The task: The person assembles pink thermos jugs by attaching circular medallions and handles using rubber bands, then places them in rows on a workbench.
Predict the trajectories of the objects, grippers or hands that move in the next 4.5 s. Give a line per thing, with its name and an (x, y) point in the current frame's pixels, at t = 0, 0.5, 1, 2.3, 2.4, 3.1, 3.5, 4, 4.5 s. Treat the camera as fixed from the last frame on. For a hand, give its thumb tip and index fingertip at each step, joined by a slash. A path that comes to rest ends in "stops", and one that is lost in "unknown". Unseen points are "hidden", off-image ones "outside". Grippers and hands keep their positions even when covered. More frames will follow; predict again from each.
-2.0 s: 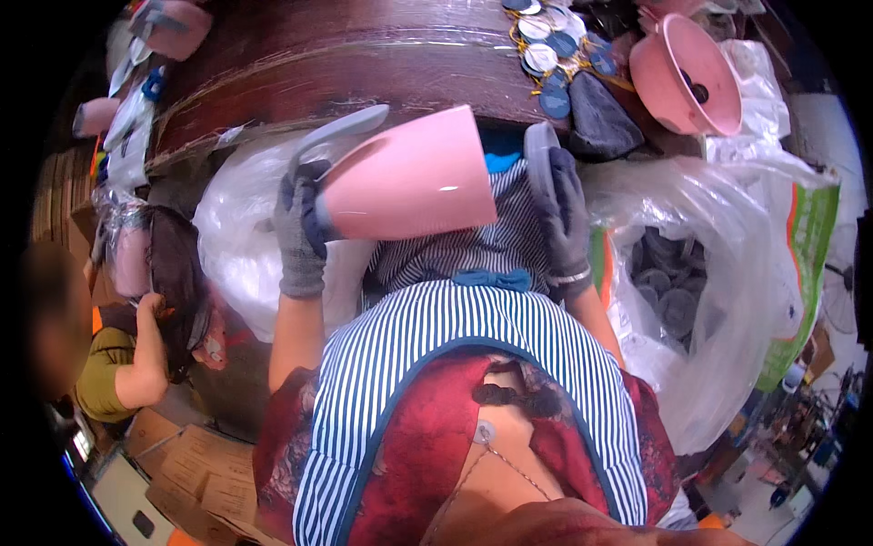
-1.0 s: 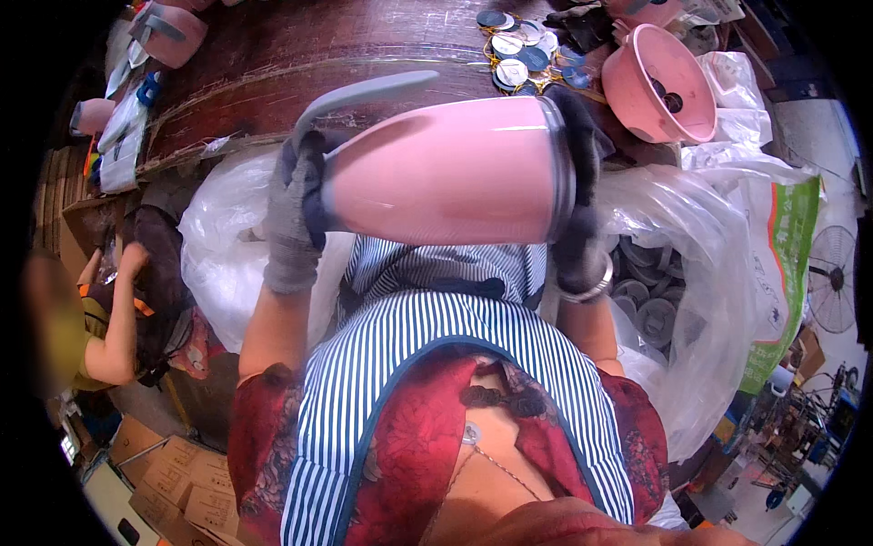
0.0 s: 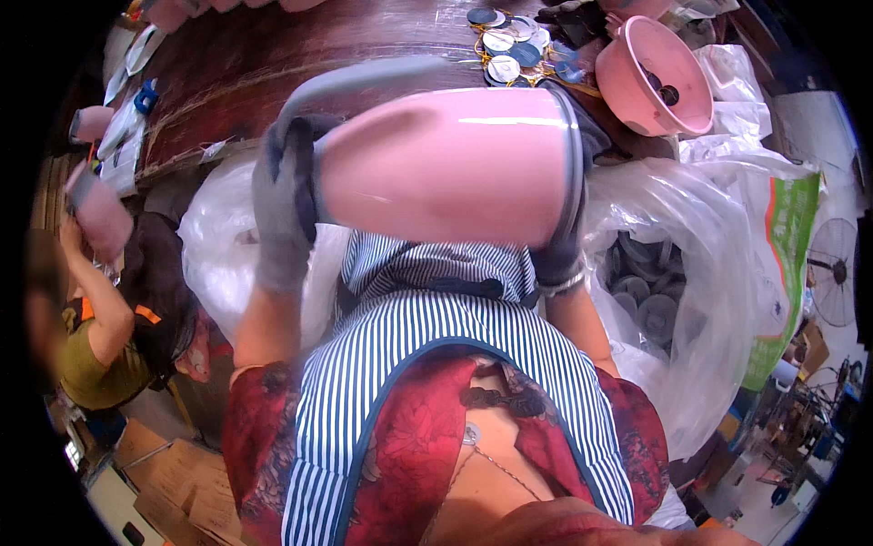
pink thermos jug with grey handle: (439, 167) (450, 161) (436, 162) (445, 151) (442, 152) (452, 150) (449, 158) (453, 163) (447, 157)
round medallion tag with yellow band: hidden hidden hidden hidden hidden (577, 56) (486, 123) (478, 140) (498, 123)
left hand: (326, 151)/(324, 125) (414, 226)/(449, 213) (419, 132)/(451, 108) (445, 136)/(415, 117) (446, 136)/(418, 122) (441, 139)/(432, 121) (453, 155)/(438, 124) (456, 151)/(448, 121) (417, 150)/(415, 145)
right hand: (525, 193)/(533, 147) (523, 177)/(462, 173) (522, 89)/(517, 73) (588, 78)/(591, 56) (586, 78)/(589, 56) (582, 59)/(589, 40) (506, 126)/(510, 109) (491, 154)/(495, 129) (523, 122)/(508, 109)

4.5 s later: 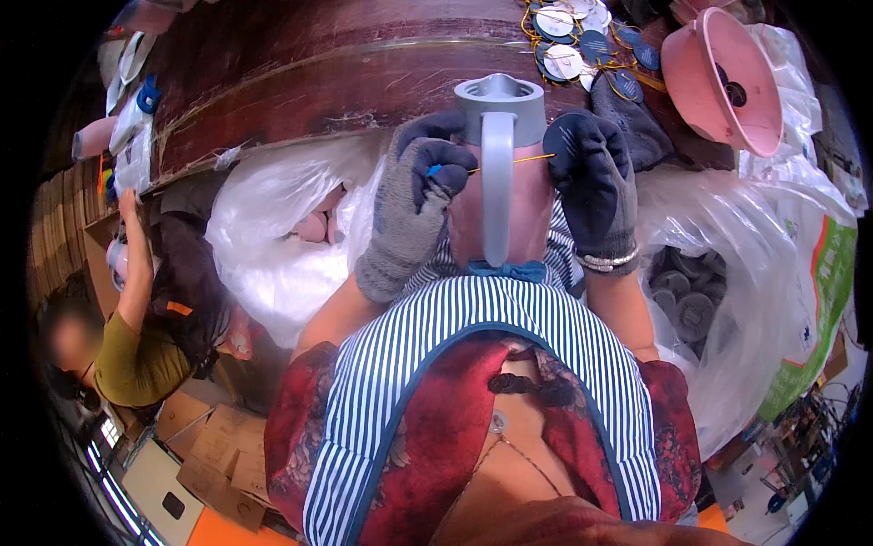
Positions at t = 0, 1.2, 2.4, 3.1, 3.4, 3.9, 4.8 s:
pink thermos jug with grey handle: (501, 177) (494, 185) (478, 190) (484, 208) (506, 232) (515, 194) (484, 225)
round medallion tag with yellow band: (562, 141) (511, 91) (462, 155) (458, 200) (493, 252) (532, 203) (512, 183)
pink jug lid: hidden hidden hidden (317, 240) (524, 159) (557, 124) (552, 238)
left hand: (465, 170)/(462, 159) (518, 134)/outside (404, 182)/(403, 162) (311, 253)/(299, 202) (464, 161)/(490, 95) (548, 310)/(544, 226) (486, 268)/(475, 202)
right hand: (591, 141)/(572, 119) (537, 112)/(536, 62) (488, 174)/(481, 104) (503, 213)/(489, 147) (548, 226)/(628, 123) (572, 143)/(582, 92) (570, 266)/(591, 120)

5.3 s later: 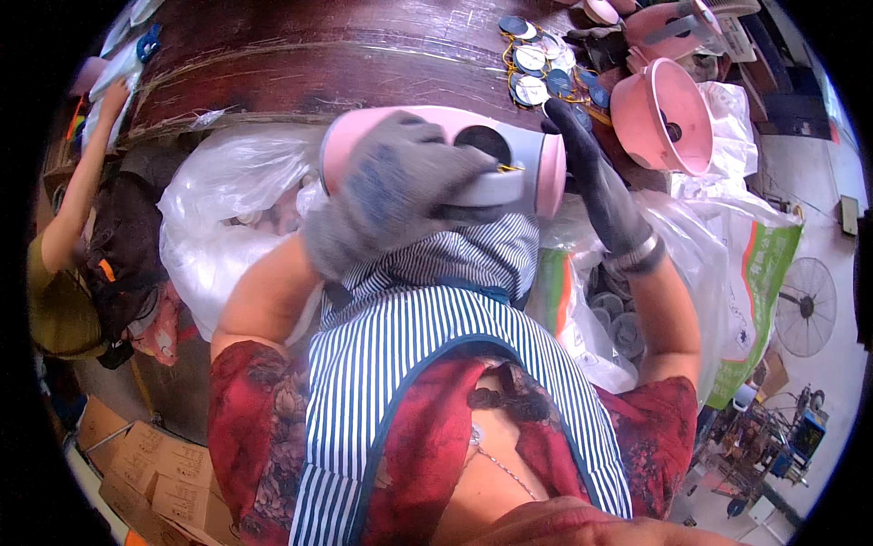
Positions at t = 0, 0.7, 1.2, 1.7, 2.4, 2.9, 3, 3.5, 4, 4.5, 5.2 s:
pink thermos jug with grey handle: (436, 161) (369, 85) (195, 18) outside stops
pink jug lid: (550, 175) (429, 0) outside hidden hidden hidden hidden hidden hidden hidden hidden
pink thermos jug with lid: hidden outside outside outside (315, 27) (288, 122) (319, 148) (436, 217) (477, 184) (457, 191) (458, 165)
round grey base cap: hidden hidden hidden hidden hidden (505, 219) (511, 215) (545, 225) (594, 195) hidden hidden
left hand: (458, 214)/(475, 158) (333, 57)/(312, 35) (182, 48)/(149, 63) unknown
right hand: (572, 154)/(555, 116) (527, 101)/(543, 37) (617, 236)/(632, 218) (585, 290)/(588, 285) (639, 294)/(653, 277) (498, 254)/(513, 211) (486, 247)/(502, 202) (539, 308)/(549, 206) (507, 235)/(538, 171) (551, 128)/(558, 107) (530, 99)/(542, 71)

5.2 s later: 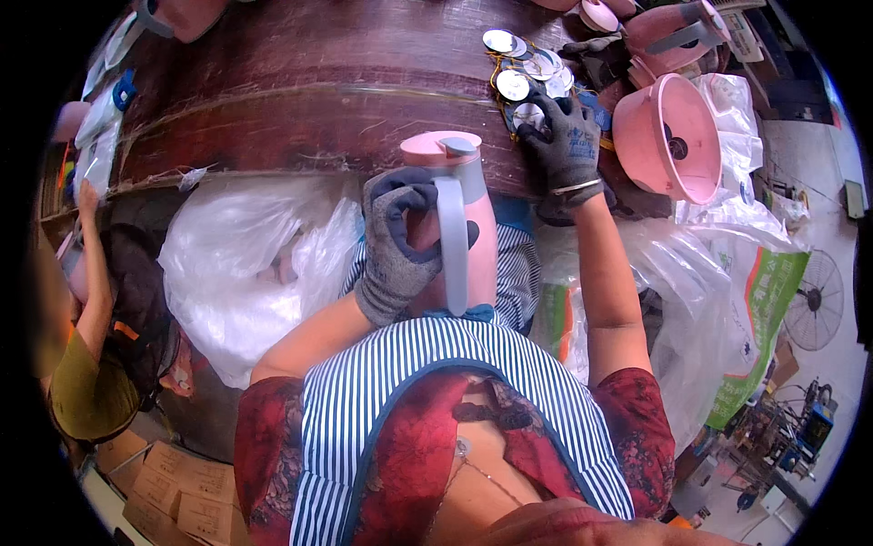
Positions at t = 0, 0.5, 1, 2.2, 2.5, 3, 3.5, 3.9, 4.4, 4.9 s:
pink thermos jug with lid: (450, 229) (450, 230) (455, 235) (445, 243) (445, 243) (445, 243) (445, 243) (429, 233) (387, 286) (201, 74)
round medallion tag with yellow band: (529, 119) (549, 137) (494, 207) (496, 184) (479, 169) (484, 170) (415, 152) (352, 162) (382, 260) (213, 101)
left hand: (469, 231)/(427, 200) (464, 228)/(430, 194) (460, 230)/(446, 194) (379, 179)/(384, 156) (447, 172)/(437, 96) (470, 193)/(480, 91) (440, 171)/(466, 83) (367, 175)/(355, 131) (457, 305)/(458, 244) (255, 100)/(248, 94)
right hand: (527, 126)/(538, 95) (563, 134)/(567, 127) (485, 220)/(500, 204) (511, 190)/(510, 180) (495, 170)/(500, 156) (495, 170)/(501, 157) (497, 196)/(509, 164) (429, 257)/(418, 192) (468, 256)/(428, 196) (462, 208)/(457, 166)

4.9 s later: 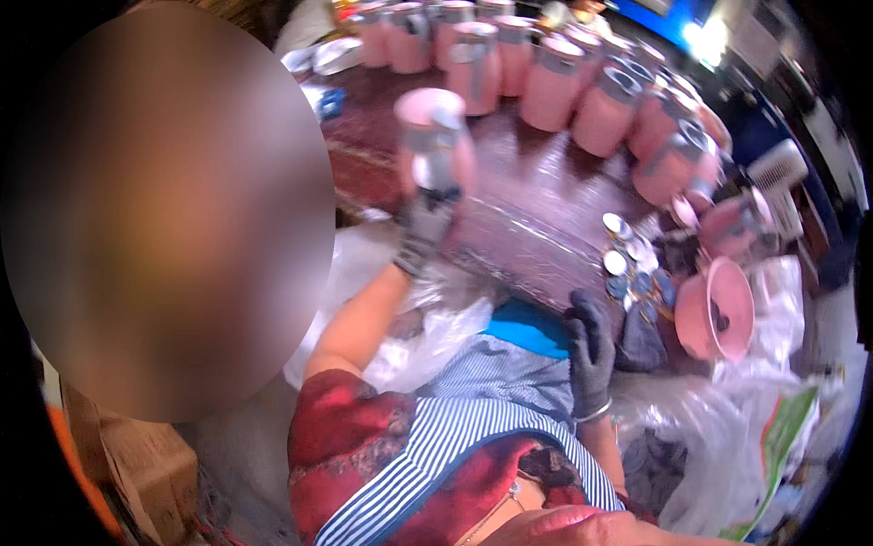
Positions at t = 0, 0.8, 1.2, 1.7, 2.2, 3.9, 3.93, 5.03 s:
pink thermos jug with lid: (435, 147) (377, 106) stops
pink thermos jug with lid: (550, 86) (574, 91) (622, 147) (583, 247) (548, 277) (518, 335) (520, 336) (566, 345)
round grey base cap: hidden hidden hidden hidden hidden (580, 365) (583, 364) (623, 359)
left hand: (455, 192)/(449, 184) (570, 66)/(555, 31) (529, 132)/(543, 89) (559, 178)/(572, 122) (501, 171)/(512, 131) (424, 302)/(428, 285) (425, 302)/(429, 286) (490, 284)/(494, 264)
right hand: (575, 321)/(580, 295) (622, 398)/(635, 382) (633, 451)/(642, 445) (626, 462)/(632, 455) (634, 436)/(642, 430) (564, 385)/(588, 355) (567, 384)/(592, 354) (621, 390)/(600, 362)

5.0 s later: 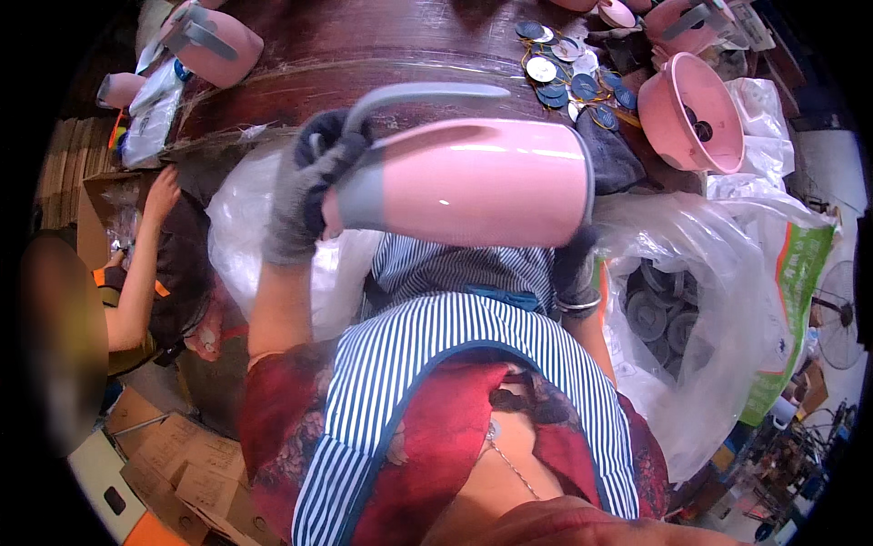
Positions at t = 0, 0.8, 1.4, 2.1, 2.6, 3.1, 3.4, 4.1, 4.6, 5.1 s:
pink thermos jug with lid: (464, 182) (473, 220) stops
round grey base cap: (587, 184) (560, 258) (556, 263) (557, 256) (549, 268) (551, 266) stops
dark grey cloth: (611, 154) (570, 143) (531, 160) (626, 112) (635, 122) stops
left hand: (354, 143)/(358, 119) (427, 151)/(430, 145) (439, 138)/(438, 134) (437, 134)/(439, 133) (442, 137)/(446, 132) (447, 137)/(446, 132) (443, 135)/(443, 132) (443, 133)/(442, 127) (444, 134)/(442, 128) (440, 140)/(447, 121)
right hand: (595, 224)/(560, 194) (580, 151)/(587, 129) (529, 157)/(532, 152) (601, 136)/(617, 111) (538, 160)/(524, 160) (537, 171)/(527, 156) (528, 172)/(524, 155) (542, 177)/(531, 156) (520, 163)/(518, 149) (547, 152)/(534, 131)

